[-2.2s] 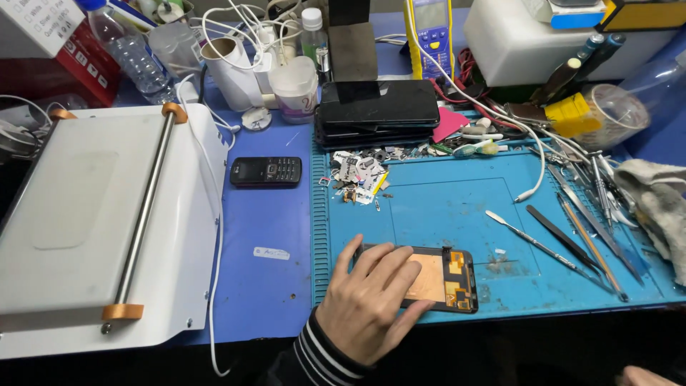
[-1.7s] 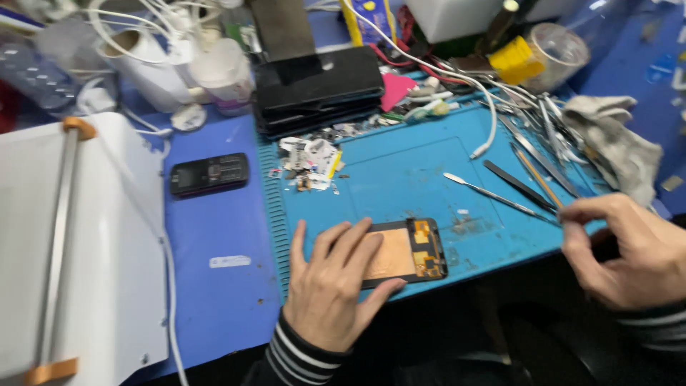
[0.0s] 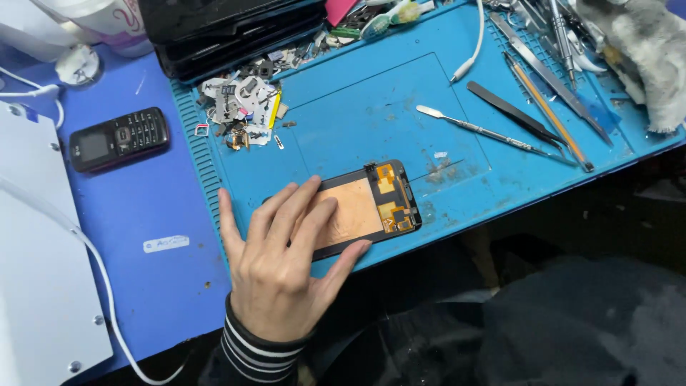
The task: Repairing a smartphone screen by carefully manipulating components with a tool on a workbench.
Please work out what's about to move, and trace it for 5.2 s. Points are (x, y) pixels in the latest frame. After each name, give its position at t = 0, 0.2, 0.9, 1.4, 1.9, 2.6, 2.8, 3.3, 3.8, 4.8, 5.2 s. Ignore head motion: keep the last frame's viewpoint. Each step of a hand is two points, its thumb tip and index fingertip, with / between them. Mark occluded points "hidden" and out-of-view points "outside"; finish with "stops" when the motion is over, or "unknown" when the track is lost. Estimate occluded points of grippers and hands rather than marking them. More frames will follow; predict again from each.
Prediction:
smartphone screen with copper backing: (343, 212) (349, 216) (344, 231) (347, 217) (341, 200) (336, 179) (330, 176) (338, 188) (337, 186) (337, 184) (350, 197)
metal spatula pry tool: (496, 136) (496, 136) (509, 136) (550, 145) (527, 174) (522, 198) (522, 201) (506, 209) (502, 213) (508, 220) (502, 203)
left hand: (364, 247)/(329, 203) (370, 247)/(332, 202) (370, 258)/(328, 212) (375, 227)/(327, 190) (374, 221)/(335, 186) (369, 210)/(343, 164) (413, 241)/(382, 179) (384, 221)/(394, 185) (381, 223)/(392, 184) (381, 225)/(391, 182) (398, 211)/(401, 192)

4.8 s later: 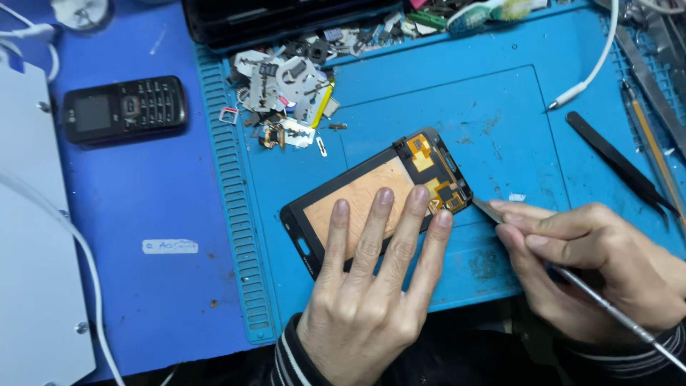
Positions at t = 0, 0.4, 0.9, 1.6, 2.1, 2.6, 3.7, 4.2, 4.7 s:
smartphone screen with copper backing: (376, 204) (386, 218) (379, 215) (382, 212) (383, 212) (385, 216) (378, 208) stops
metal spatula pry tool: (584, 287) (542, 238) (540, 249) (555, 266) (566, 276) (565, 281) (586, 299) stops
left hand: (420, 259)/(443, 214) (438, 242)/(451, 225) (429, 242)/(446, 228) (427, 247)/(449, 226) (424, 254)/(450, 228) (428, 257)/(451, 231) (422, 265)/(445, 217) (423, 266)/(443, 219) (420, 267)/(440, 221)
right hand: (505, 244)/(534, 251) (504, 226)/(509, 230) (505, 231)/(515, 230) (501, 237)/(532, 251) (504, 246)/(530, 269) (499, 243)/(520, 270) (510, 254)/(501, 243) (511, 253)/(500, 248) (505, 249)/(508, 252)

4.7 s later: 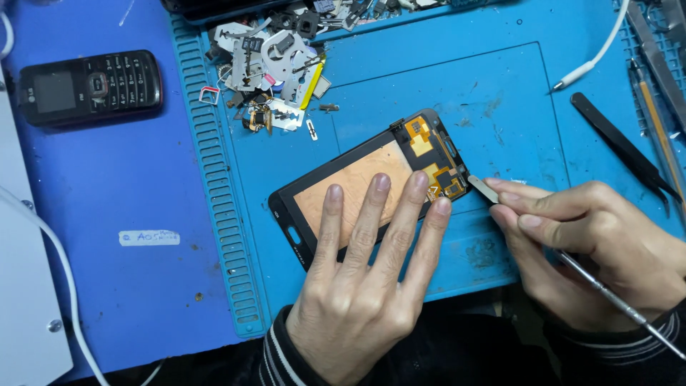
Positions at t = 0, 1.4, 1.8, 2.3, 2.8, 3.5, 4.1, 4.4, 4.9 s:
smartphone screen with copper backing: (369, 190) (367, 191) (373, 199) (367, 212) (370, 205) (347, 208) (354, 215) stops
metal spatula pry tool: (593, 281) (608, 275) (578, 248) (572, 284) (575, 289) (575, 303) (584, 307) (582, 302) (580, 301)
left hand: (418, 249)/(442, 200) (418, 258)/(446, 204) (425, 241)/(448, 222) (436, 254)/(465, 214) (434, 257)/(457, 221) (410, 270)/(431, 218) (418, 263)/(427, 246) stops
right hand: (506, 226)/(509, 230) (508, 220)/(555, 234) (508, 220)/(534, 244) (500, 253)/(525, 275) (503, 250)/(531, 281) (477, 241)/(514, 263) (499, 256)/(501, 271) (499, 253)/(499, 264) (497, 254)/(494, 262)

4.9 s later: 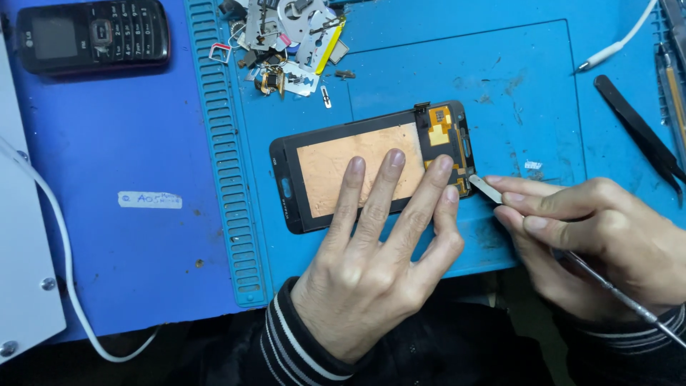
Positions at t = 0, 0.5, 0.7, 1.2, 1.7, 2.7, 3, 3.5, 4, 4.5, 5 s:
metal spatula pry tool: (597, 274) (593, 277) (602, 276) (602, 285) (603, 282) (599, 276) (598, 275) (595, 273) (601, 278) (612, 272) (605, 270)
right hand: (513, 224)/(509, 232) (512, 228)/(510, 230) (513, 227)/(508, 234) (514, 235)/(511, 240) (511, 232)/(503, 234) (513, 225)/(510, 238) (508, 223)/(518, 245) (510, 223)/(516, 243) (512, 228)/(516, 237) (518, 210)/(562, 238) (517, 208)/(562, 235)

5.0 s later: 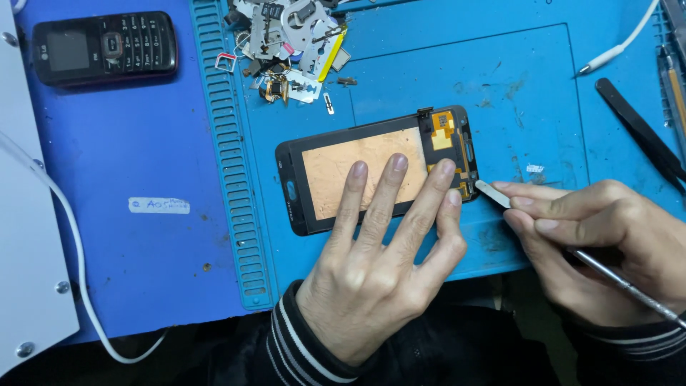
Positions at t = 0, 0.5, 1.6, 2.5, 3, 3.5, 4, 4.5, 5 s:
metal spatula pry tool: (608, 272) (608, 270) (612, 271) (613, 266) (622, 263) (616, 263) (595, 276) stops
right hand: (518, 211)/(564, 238) (508, 210)/(559, 239) (517, 215)/(568, 244) (514, 212)/(568, 239) (523, 213)/(577, 234) (527, 216)/(581, 233) (514, 228)/(538, 227) (514, 234)/(513, 242) (514, 230)/(516, 245)

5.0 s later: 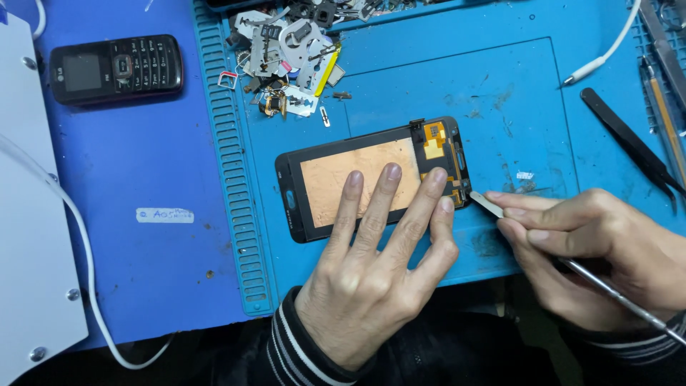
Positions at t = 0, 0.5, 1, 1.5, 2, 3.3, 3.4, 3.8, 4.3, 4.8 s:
smartphone screen with copper backing: (373, 179) (372, 178) (372, 177) (373, 177) (373, 174) (386, 189) (391, 186) (376, 185) stops
metal spatula pry tool: (595, 281) (590, 279) (589, 278) (589, 276) (585, 273) (568, 263) (575, 264) (603, 286) (598, 289) (592, 281)
left hand: (426, 234)/(445, 213) (425, 233)/(442, 214) (425, 234)/(442, 213) (427, 234)/(444, 212) (426, 230)/(445, 209) (441, 230)/(450, 231) (444, 230)/(453, 229) (431, 253)/(451, 217) (428, 243)/(448, 218) (432, 234)/(449, 216)
right hand: (511, 235)/(513, 249) (505, 231)/(516, 249) (504, 230)/(519, 242) (500, 222)/(541, 236) (504, 221)/(541, 222) (513, 232)/(545, 248) (516, 224)/(545, 251) (506, 230)/(543, 260) (503, 223)/(550, 260) (506, 225)/(554, 242)

